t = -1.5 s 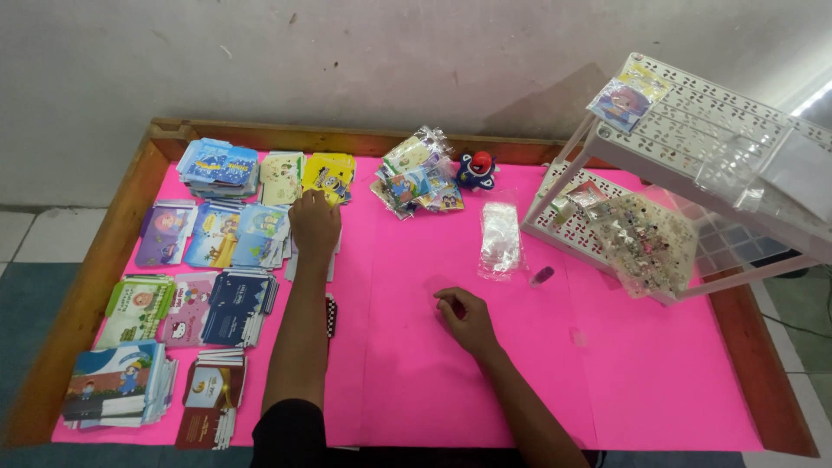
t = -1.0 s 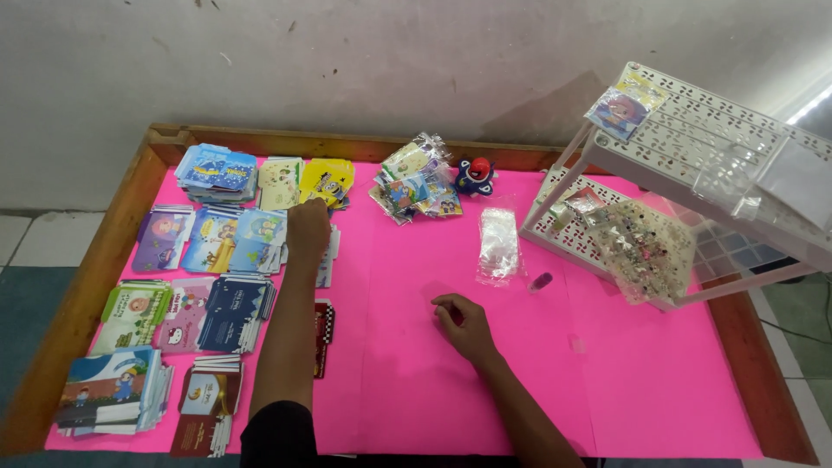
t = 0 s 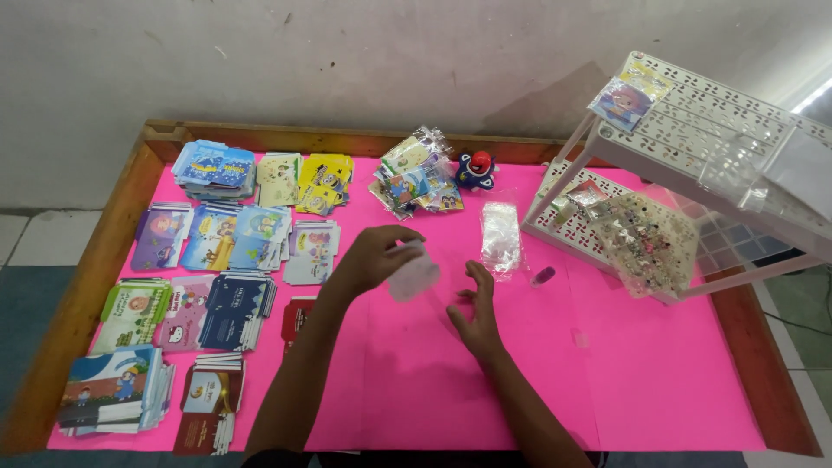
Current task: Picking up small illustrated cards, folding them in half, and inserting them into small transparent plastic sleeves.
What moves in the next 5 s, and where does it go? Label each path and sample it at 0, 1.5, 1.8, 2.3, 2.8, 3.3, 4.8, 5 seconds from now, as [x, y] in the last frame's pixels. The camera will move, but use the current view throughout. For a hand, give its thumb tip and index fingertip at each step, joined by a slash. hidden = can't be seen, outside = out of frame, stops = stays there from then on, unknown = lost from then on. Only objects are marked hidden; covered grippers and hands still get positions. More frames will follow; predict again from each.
yellow cartoon card: [412, 274] [428, 284] [430, 286] [426, 285] [425, 288] [420, 289] [432, 297] [432, 298]
left hand: [417, 250]/[419, 236] [431, 321]/[430, 312] [426, 321]/[428, 313] [426, 315]/[427, 304] [415, 315]/[424, 305] [426, 323]/[430, 310] [425, 321]/[417, 319] [426, 319]/[417, 316]
right hand: [447, 303]/[462, 265] [434, 319]/[436, 315] [434, 316]/[437, 314] [436, 313]/[438, 302] [444, 313]/[440, 300] [457, 317]/[435, 291] [435, 321]/[437, 312] [434, 320]/[438, 316]

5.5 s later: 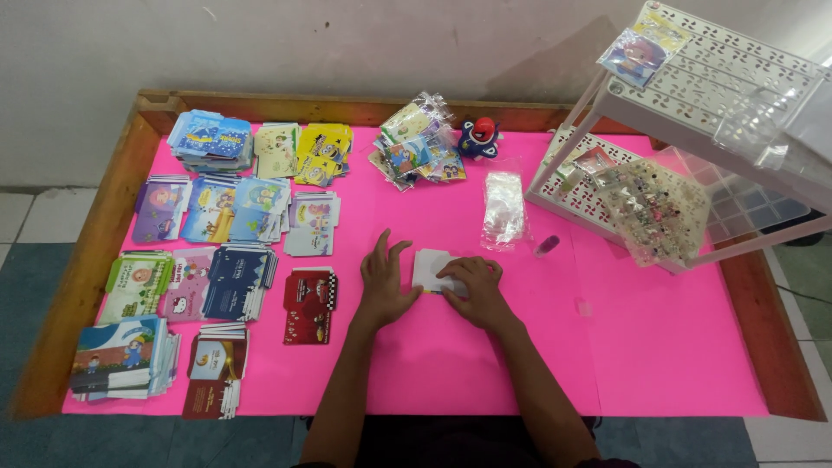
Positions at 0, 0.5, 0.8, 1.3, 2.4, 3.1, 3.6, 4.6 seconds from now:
left hand: [422, 287]/[411, 244] [408, 274]/[415, 263] [421, 283]/[424, 269] [428, 288]/[421, 268] [424, 289]/[422, 279] [424, 289]/[421, 284] [433, 286]/[429, 273] [429, 284]/[426, 274]
right hand: [443, 291]/[440, 278] [459, 295]/[442, 281] [455, 294]/[440, 279] [469, 267]/[472, 253] [433, 289]/[436, 267] [434, 287]/[433, 269] [432, 289]/[433, 268] [452, 293]/[440, 275]

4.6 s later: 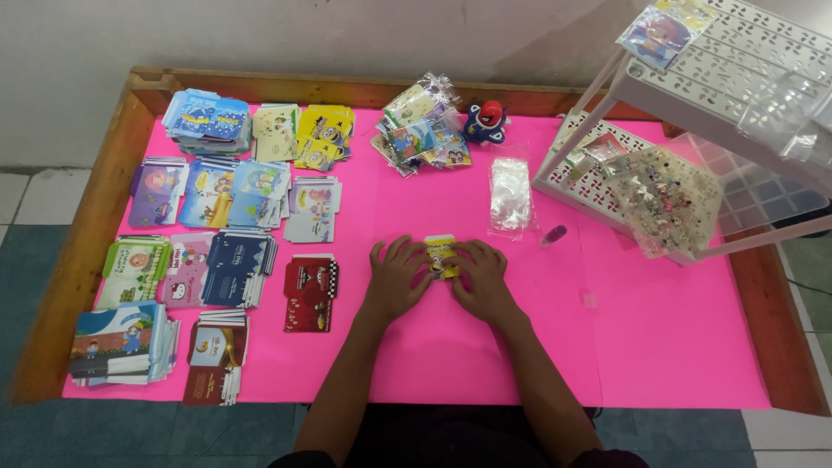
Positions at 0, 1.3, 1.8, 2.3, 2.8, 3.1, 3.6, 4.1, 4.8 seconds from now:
yellow cartoon card: [441, 257] [438, 249] [434, 250] [433, 249] [435, 249] [436, 248] [431, 254] [433, 264] [425, 265]
left hand: [432, 274]/[430, 264] [431, 268]/[427, 261] [433, 269]/[425, 261] [432, 267]/[424, 259] [431, 267]/[424, 259] [430, 268]/[426, 257] [423, 263]/[420, 252] [428, 268]/[422, 247] [409, 257]/[408, 255]
right hand: [456, 283]/[444, 265] [461, 262]/[462, 253] [453, 264]/[455, 261] [453, 263]/[453, 254] [454, 264]/[446, 237] [453, 263]/[442, 224] [437, 276]/[437, 253] [446, 261]/[444, 259] [543, 234]/[572, 236]

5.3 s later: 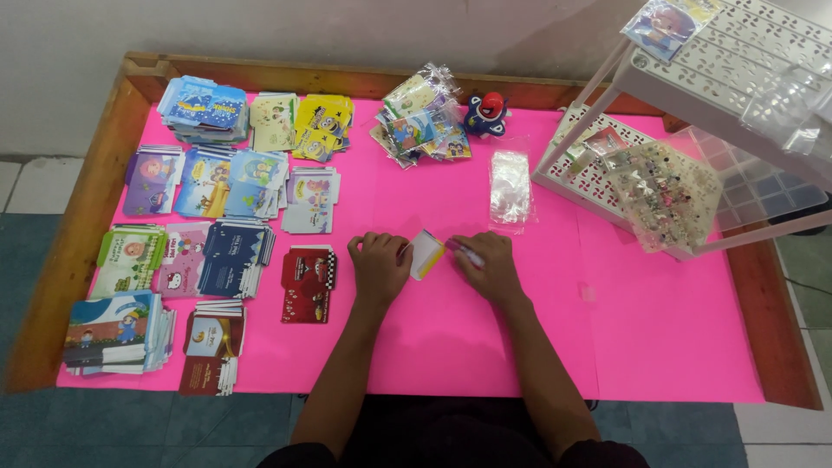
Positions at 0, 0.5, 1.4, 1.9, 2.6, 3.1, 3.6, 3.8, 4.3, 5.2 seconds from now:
purple glue stick: [468, 255] [446, 271] [459, 257] [446, 247] [563, 230] [563, 226] [558, 225] stops
left hand: [409, 246]/[406, 246] [408, 246]/[405, 245] [408, 248]/[407, 244] [409, 248]/[408, 244] [433, 271]/[436, 244] [438, 268]/[431, 266] [435, 266]/[436, 260] [434, 265]/[436, 258] [414, 266]/[415, 254] [433, 264]/[427, 255]
right hand: [455, 252]/[456, 237] [430, 275]/[432, 260] [444, 259]/[447, 245] [433, 248]/[437, 235] [546, 227]/[562, 216] [548, 229]/[561, 219] [526, 233]/[537, 216] [448, 256]/[443, 235] [443, 269]/[433, 239] [440, 256]/[440, 252]

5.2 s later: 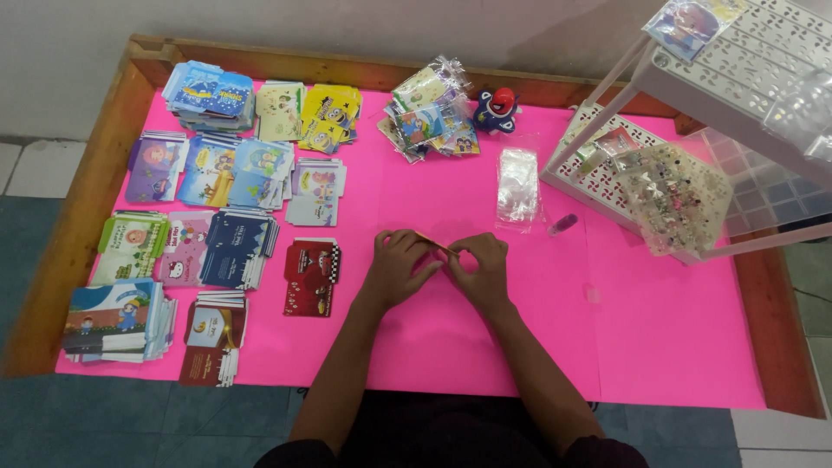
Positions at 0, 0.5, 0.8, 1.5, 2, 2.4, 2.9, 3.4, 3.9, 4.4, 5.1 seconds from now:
yellow cartoon card: [433, 244] [431, 243] [439, 250] [443, 246] [444, 251] [452, 265] [440, 248] [444, 248] [454, 272] [450, 271] [469, 242]
clear plastic sleeve: hidden hidden hidden [521, 185] [516, 206] [460, 248] [459, 236] [455, 230] [447, 230] [436, 230] [430, 246]
left hand: [440, 261]/[435, 252] [428, 245]/[425, 274] [432, 252]/[426, 276] [441, 254]/[437, 265] [440, 256]/[437, 264] [446, 268]/[447, 270] [438, 252]/[434, 263] [439, 252]/[441, 257] [431, 248]/[436, 237] [428, 248]/[431, 245] [429, 249]/[432, 250]
right hand: [447, 253]/[448, 249] [442, 257]/[445, 242] [455, 251]/[454, 256] [510, 221]/[514, 212] [505, 225]/[500, 227] [470, 243]/[458, 246] [453, 251]/[460, 230] [458, 247]/[459, 247] [461, 268]/[462, 272] [457, 264]/[460, 268] [476, 245]/[476, 251]

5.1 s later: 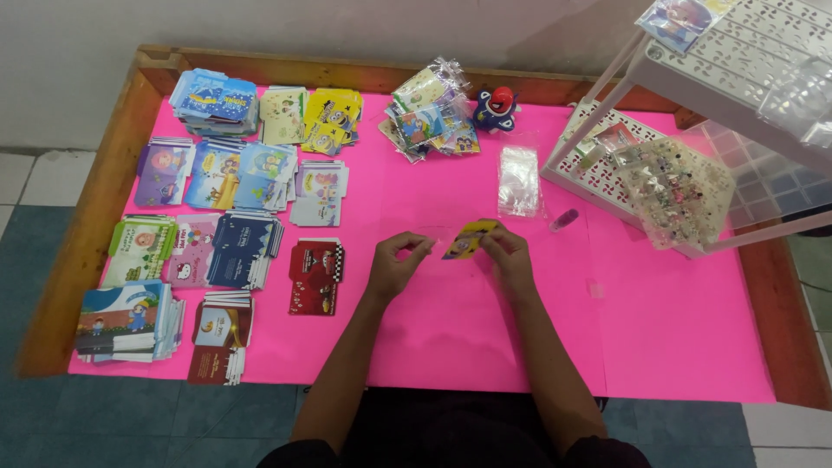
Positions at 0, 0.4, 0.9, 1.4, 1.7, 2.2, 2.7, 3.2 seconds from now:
yellow cartoon card: [469, 239] [465, 226] [455, 234] [456, 250] [447, 259] [439, 268] [436, 262] [459, 154]
clear plastic sleeve: [430, 243] [434, 261] [438, 263] [442, 269] [440, 269] [438, 270] [436, 263] [459, 154]
left hand: [429, 246]/[432, 248] [442, 256]/[442, 255] [439, 252]/[438, 256] [445, 258]/[444, 266] [442, 257]/[440, 264] [443, 263]/[445, 252] [431, 250]/[435, 242] [425, 239]/[435, 239]
right hand: [476, 242]/[476, 248] [478, 233]/[474, 239] [463, 237]/[461, 238] [470, 239]/[472, 222] [458, 248]/[459, 235] [451, 254]/[455, 247] [451, 260]/[455, 258] [480, 167]/[477, 163]

